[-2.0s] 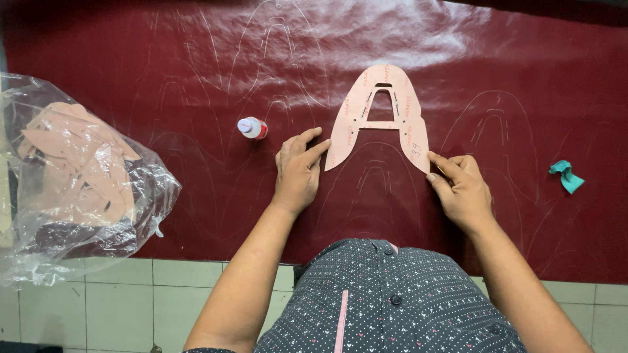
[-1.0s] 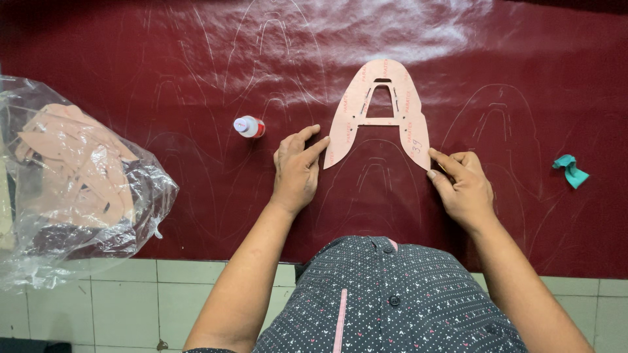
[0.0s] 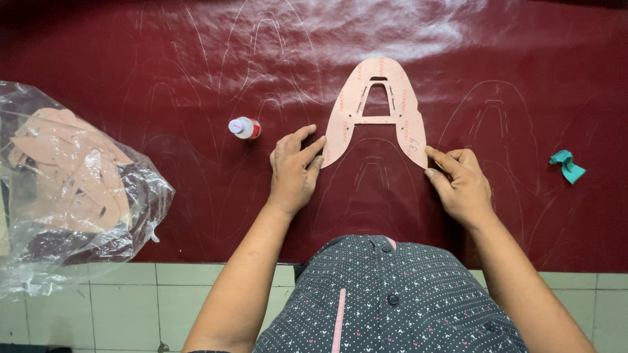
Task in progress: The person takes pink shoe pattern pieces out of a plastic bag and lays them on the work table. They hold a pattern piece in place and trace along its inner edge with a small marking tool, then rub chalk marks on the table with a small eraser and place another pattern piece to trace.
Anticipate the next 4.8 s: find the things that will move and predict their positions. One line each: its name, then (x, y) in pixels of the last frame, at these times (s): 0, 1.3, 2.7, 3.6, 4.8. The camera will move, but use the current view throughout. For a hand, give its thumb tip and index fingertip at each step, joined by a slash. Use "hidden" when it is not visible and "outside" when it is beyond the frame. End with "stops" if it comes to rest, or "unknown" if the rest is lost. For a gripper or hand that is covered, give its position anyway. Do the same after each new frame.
thin yellow marking pen: hidden hidden (404, 106) (321, 165) (323, 166)
left hand: (322, 160)/(325, 141) (322, 160)/(326, 140) (394, 170)/(412, 133) (405, 165)/(414, 138) (404, 159)/(416, 134)
right hand: (429, 174)/(429, 152) (430, 172)/(429, 151) (398, 105)/(399, 100) (317, 164)/(314, 156) (321, 166)/(321, 161)

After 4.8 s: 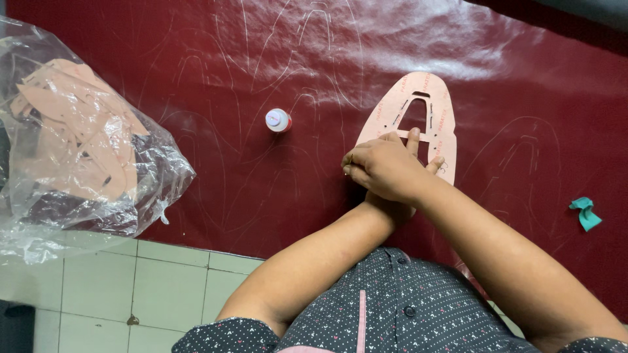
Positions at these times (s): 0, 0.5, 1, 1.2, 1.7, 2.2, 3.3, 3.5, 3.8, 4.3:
thin yellow marking pen: (347, 173) (347, 173) (397, 156) (419, 148) (476, 128) (472, 202) (448, 151) (450, 149) (449, 140) (438, 97)
left hand: (428, 178)/(445, 155) (427, 182)/(443, 159) (428, 196)/(442, 159) (429, 195)/(443, 159) (428, 198)/(442, 159) (424, 199)/(432, 154) (415, 198)/(419, 157) stops
right hand: (346, 173)/(346, 166) (348, 171)/(348, 165) (395, 84)/(395, 83) (416, 66)/(419, 67) (465, 127)/(465, 125) (464, 201)/(464, 196) (436, 150)/(437, 143) (439, 148)/(439, 141) (436, 140)/(438, 133) (426, 99)/(428, 94)

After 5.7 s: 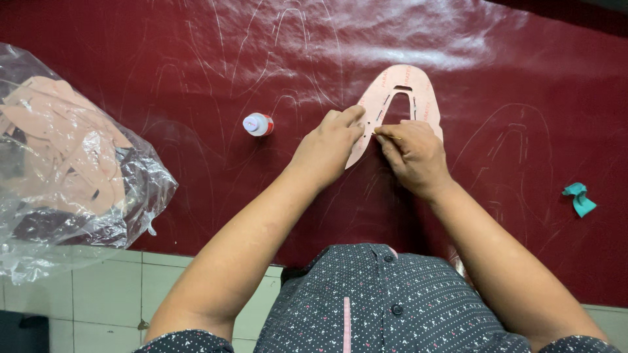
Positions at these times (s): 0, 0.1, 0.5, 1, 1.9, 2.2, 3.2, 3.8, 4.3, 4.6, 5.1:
thin yellow marking pen: (383, 135) (382, 137) hidden hidden (400, 95) (413, 81) (436, 98) (439, 114) (448, 127) (453, 134) (427, 131)
left hand: (352, 144)/(362, 130) (349, 147)/(361, 130) (347, 153)/(361, 131) (353, 146)/(359, 134) (363, 143)/(369, 128) (365, 136)/(380, 107) (369, 142)/(392, 134) (369, 141)/(391, 132) (370, 140)/(392, 131) (365, 137)/(384, 119) (347, 140)/(368, 116)
right hand: (383, 140)/(381, 132) (380, 147)/(378, 140) (354, 185)/(348, 173) (387, 134)/(383, 127) (397, 96)/(397, 91) (414, 81)/(412, 76) (424, 101)/(423, 94) (425, 118)/(425, 110) (434, 129)/(433, 125) (436, 137)/(435, 134) (416, 134)/(414, 127)

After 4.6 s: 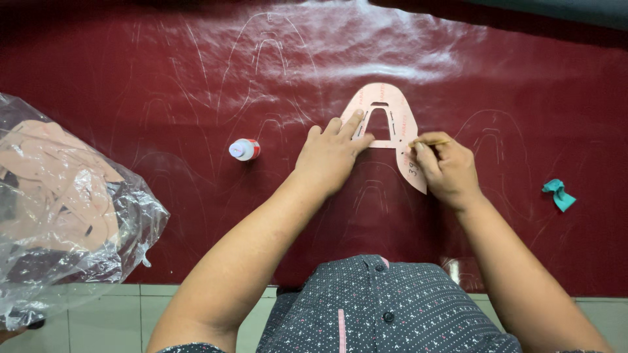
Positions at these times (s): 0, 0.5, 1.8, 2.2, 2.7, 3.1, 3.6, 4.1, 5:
pink A-shaped shoe pattern piece: (377, 142) (375, 142) (372, 154) (335, 216) stops
small white bottle with red label: (244, 149) (244, 149) (244, 149) (244, 149) (244, 149) (244, 149) (244, 149) (300, 189) (469, 269)
small teal eraser cloth: (559, 195) (559, 195) (559, 195) (559, 195) (559, 195) (559, 195) (559, 195) (562, 197) (459, 238)
thin yellow marking pen: (431, 143) (407, 142) (445, 121) (432, 133) (409, 91) (417, 108) (385, 160) stops
left hand: (349, 152)/(365, 134) (333, 156)/(350, 132) (341, 171)/(352, 150) (314, 234)/(308, 206) (311, 236)/(300, 208) (308, 237)/(293, 207) (269, 150)/(215, 128) (314, 191)/(296, 174) (449, 271)/(473, 248)
right hand: (416, 147)/(415, 144) (397, 145)/(394, 139) (436, 123)/(435, 116) (415, 130)/(419, 130) (392, 88)/(395, 87) (391, 111)/(397, 106) (438, 166)/(445, 147) (549, 185)/(553, 187) (467, 247)/(461, 233)

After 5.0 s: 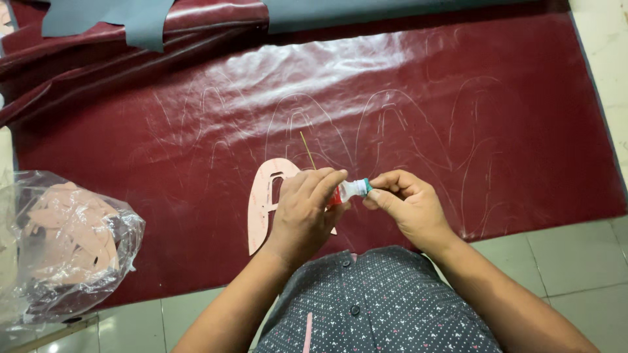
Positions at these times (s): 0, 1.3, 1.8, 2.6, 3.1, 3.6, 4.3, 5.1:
small white bottle with red label: (344, 191) (355, 166) (309, 205) (314, 209) stops
small teal eraser cloth: (368, 187) (370, 168) (376, 97) (374, 93) (357, 149) (365, 101) (358, 182) (364, 185)
left hand: (346, 206)/(345, 175) (358, 181)/(349, 155) (320, 208)/(302, 196) (329, 210)/(307, 195) stops
right hand: (376, 193)/(372, 184) (379, 165)/(370, 162) (378, 99)/(380, 97) (372, 113)/(371, 114) (369, 142)/(362, 139) (365, 123)/(366, 124) (368, 178)/(359, 172) (376, 181)/(370, 177)

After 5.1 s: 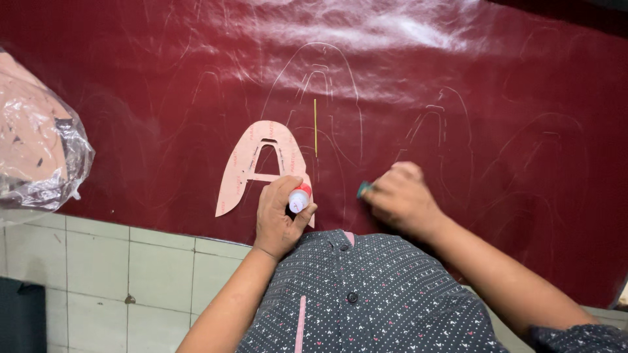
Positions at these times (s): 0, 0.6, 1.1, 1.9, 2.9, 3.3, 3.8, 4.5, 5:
small white bottle with red label: (299, 199) (299, 199) (300, 200) (299, 200) (317, 194) (341, 178) (342, 176) (310, 185) (309, 184)
small teal eraser cloth: (364, 190) (398, 149) (397, 158) (390, 159) (456, 96) (367, 170) (363, 178) hidden hidden
left hand: (316, 206)/(299, 179) (315, 206)/(299, 180) (316, 207)/(300, 180) (315, 207)/(299, 180) (328, 204)/(316, 173) (344, 192)/(343, 159) (328, 187)/(345, 158) (327, 197)/(313, 173) (325, 196)/(313, 172)
right hand: (379, 189)/(374, 184) (401, 161)/(402, 160) (397, 171)/(397, 167) (413, 152)/(406, 150) (450, 105)/(449, 110) (380, 179)/(373, 168) (370, 179)/(361, 169) (383, 128)/(381, 125) (380, 147)/(375, 145)

